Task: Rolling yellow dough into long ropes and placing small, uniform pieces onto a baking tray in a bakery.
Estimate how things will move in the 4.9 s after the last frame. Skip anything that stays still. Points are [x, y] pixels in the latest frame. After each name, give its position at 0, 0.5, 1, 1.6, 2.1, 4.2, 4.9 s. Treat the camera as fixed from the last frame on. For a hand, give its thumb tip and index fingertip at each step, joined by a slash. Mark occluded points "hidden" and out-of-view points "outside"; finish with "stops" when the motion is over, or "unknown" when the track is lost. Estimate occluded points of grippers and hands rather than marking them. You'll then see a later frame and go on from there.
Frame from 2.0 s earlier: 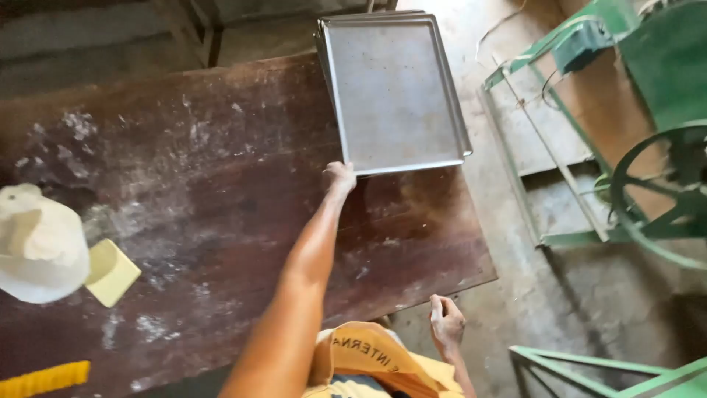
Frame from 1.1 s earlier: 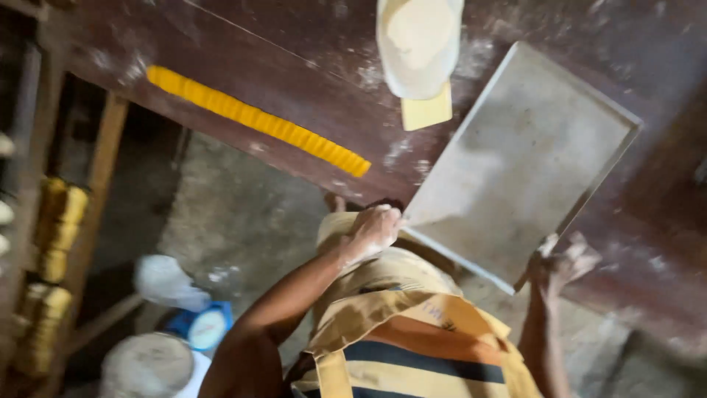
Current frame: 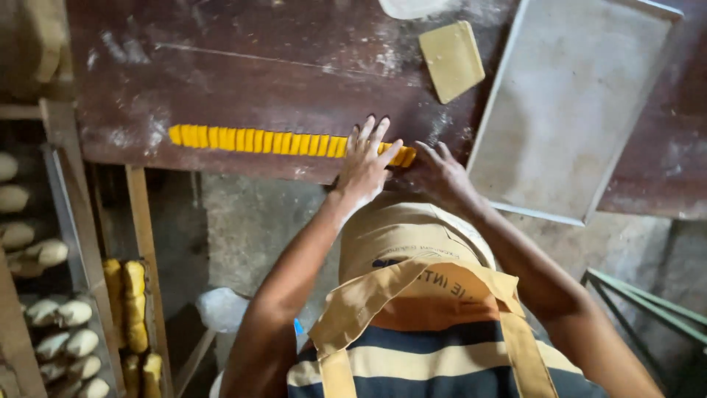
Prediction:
yellow dough piece: [398, 155] [411, 131] outside outside hidden hidden hidden
yellow dough piece: [409, 157] [440, 147] outside outside hidden hidden hidden
left hand: [387, 172]/[399, 142] [413, 143]/[413, 122] [550, 6]/outside outside [373, 163]/[375, 130] [410, 187]/[401, 167] [299, 212]/[287, 200]
right hand: [420, 164]/[425, 130] [428, 155]/[439, 138] outside outside [424, 163]/[430, 131] [463, 110]/[470, 86] [341, 147]/[341, 117]

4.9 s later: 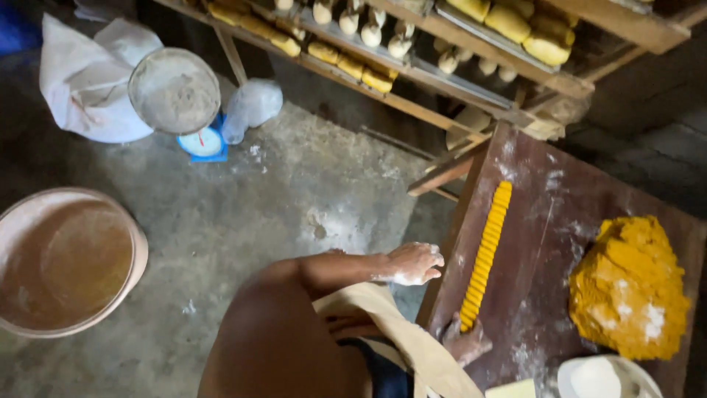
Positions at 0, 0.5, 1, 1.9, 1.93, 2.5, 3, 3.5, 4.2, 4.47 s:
yellow dough piece: [465, 327] [458, 345] [456, 365] [496, 389] [501, 390] outside outside outside outside outside
yellow dough piece: [467, 321] [467, 321] [457, 357] [493, 383] [496, 384] outside outside outside outside outside
left hand: [441, 273]/[445, 263] [446, 344]/[438, 335] [462, 357]/[457, 344] [485, 375]/[491, 387] [483, 380]/[490, 388] outside outside outside outside [468, 319]/[492, 326]
right hand: [462, 315]/[484, 321] [455, 331]/[465, 334] [452, 345]/[464, 350] [492, 393]/[483, 386] [497, 396]/[488, 389] outside outside outside outside [462, 349]/[485, 358]

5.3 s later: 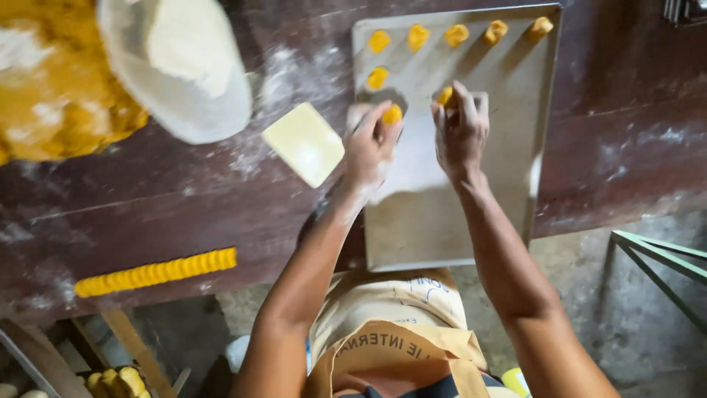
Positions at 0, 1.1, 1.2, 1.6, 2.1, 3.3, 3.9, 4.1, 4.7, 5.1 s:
yellow dough piece: [391, 114] [407, 77] stops
yellow dough piece: [445, 96] [442, 75] stops
yellow dough piece: [222, 260] [222, 260] [225, 256] [236, 239] [491, 77] hidden [477, 75] stops
yellow dough piece: [232, 258] [232, 258] [230, 258] [272, 239] [538, 74] hidden [516, 76] stops
yellow dough piece: hidden hidden hidden hidden [202, 263] [202, 263] [266, 221] [352, 152] [372, 114] [362, 116]
yellow dough piece: hidden hidden hidden hidden [213, 260] [213, 260] [311, 208] [402, 139] [407, 112] [399, 111]
left hand: [398, 122]/[388, 101] [231, 273]/[219, 244] [234, 269]/[230, 244] [244, 245]/[233, 227] [495, 85]/[487, 65] [209, 277]/[189, 254] [276, 228]/[262, 203] [363, 159]/[350, 132] [379, 118]/[370, 106] [287, 233]/[276, 216]
right hand: [435, 103]/[452, 85] [262, 266]/[252, 240] [245, 273]/[226, 245] [268, 248]/[267, 231] [530, 82]/[544, 64] [239, 269]/[228, 245] [313, 215]/[314, 206] [398, 147]/[407, 132] [398, 117]/[408, 105] [361, 172]/[366, 167]

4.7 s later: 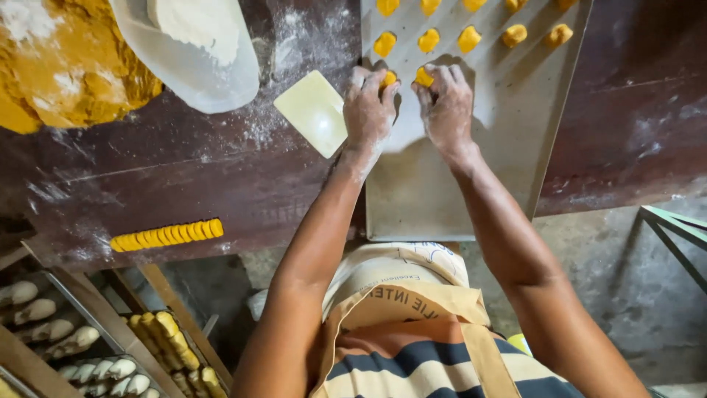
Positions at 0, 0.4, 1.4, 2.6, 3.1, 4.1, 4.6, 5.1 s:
yellow dough piece: [388, 78] [372, 80] stops
yellow dough piece: [208, 229] [208, 229] [342, 201] [448, 73] stops
yellow dough piece: [218, 228] [218, 228] [347, 206] [490, 69] stops
yellow dough piece: hidden hidden [197, 232] [197, 232] [193, 233] [508, 117] [531, 72] [531, 72]
yellow dough piece: hidden hidden [192, 226] [192, 226] [192, 226] [387, 142] [368, 114] [368, 112]
left hand: [395, 83]/[386, 70] [299, 200]/[289, 183] [344, 220]/[340, 192] [410, 153]/[400, 126] [187, 296]/[182, 292] [392, 151]/[383, 134] [376, 119]/[359, 106] [367, 157]/[339, 128]
right hand: [415, 83]/[425, 70] [373, 141]/[379, 135] [344, 213]/[348, 194] [477, 99]/[507, 80] [201, 242]/[182, 219] [498, 122]/[515, 110] [523, 76]/[536, 74] [487, 113]/[513, 106]

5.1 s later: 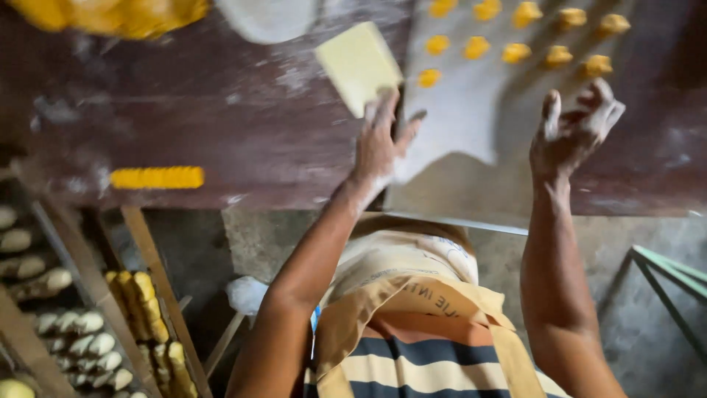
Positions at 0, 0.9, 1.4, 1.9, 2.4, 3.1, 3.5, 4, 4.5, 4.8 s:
yellow dough piece: [191, 177] [226, 199] [418, 142] [466, 83] [460, 92] stops
yellow dough piece: [200, 177] [223, 204] [430, 146] [502, 85] [496, 95] stops
yellow dough piece: hidden hidden hidden [174, 175] [174, 175] [175, 193] [316, 180] [532, 112] [533, 107] [532, 101]
yellow dough piece: hidden hidden hidden [184, 175] [184, 175] [186, 190] [325, 180] [572, 119] [565, 110] [568, 104]
left hand: [417, 125]/[394, 91] [233, 205]/[221, 186] [417, 141]/[419, 130] [471, 91]/[465, 73] [368, 168]/[361, 147] [185, 222]/[181, 213] [319, 191]/[322, 164] [532, 121]/[524, 100] [534, 122]/[525, 97] [399, 182]/[397, 167]
right hand: [555, 90]/[586, 83] [222, 212]/[206, 195] [434, 148]/[432, 138] [494, 89]/[511, 76] [452, 120]/[470, 107] [178, 201]/[186, 182] [317, 189]/[324, 174] [558, 122]/[586, 110] [558, 117]/[569, 113] [522, 119]/[546, 115]

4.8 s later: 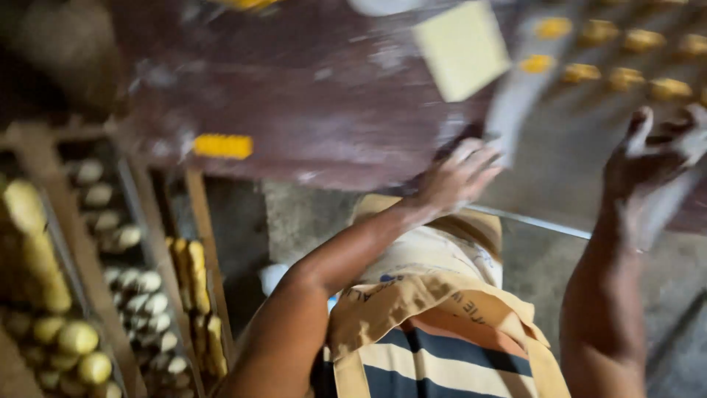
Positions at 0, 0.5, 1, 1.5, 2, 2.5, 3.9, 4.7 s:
yellow dough piece: [237, 146] [237, 146] [248, 147] [305, 145] [396, 140] [524, 106] stops
yellow dough piece: [247, 147] [237, 150] [298, 155] [390, 167] [491, 154] [572, 108] hidden [570, 111]
yellow dough piece: hidden [218, 149] [218, 149] [218, 149] [218, 149] [218, 149] [218, 149] [529, 150]
yellow dough piece: hidden [229, 148] [229, 148] [229, 148] [229, 148] [229, 148] [237, 146] [569, 168]
left hand: [498, 168]/[498, 152] [226, 225]/[224, 221] [255, 151]/[245, 137] [304, 146]/[296, 126] [405, 148]/[398, 126] [529, 114]/[521, 91] [228, 202]/[226, 198] [529, 150]/[528, 141]
right hand: [649, 112]/[686, 108] [240, 161]/[243, 134] [302, 165]/[292, 136] [391, 167]/[389, 153] [481, 161]/[490, 150] [550, 114]/[572, 101] [237, 153]/[233, 134] [568, 170]/[568, 158]

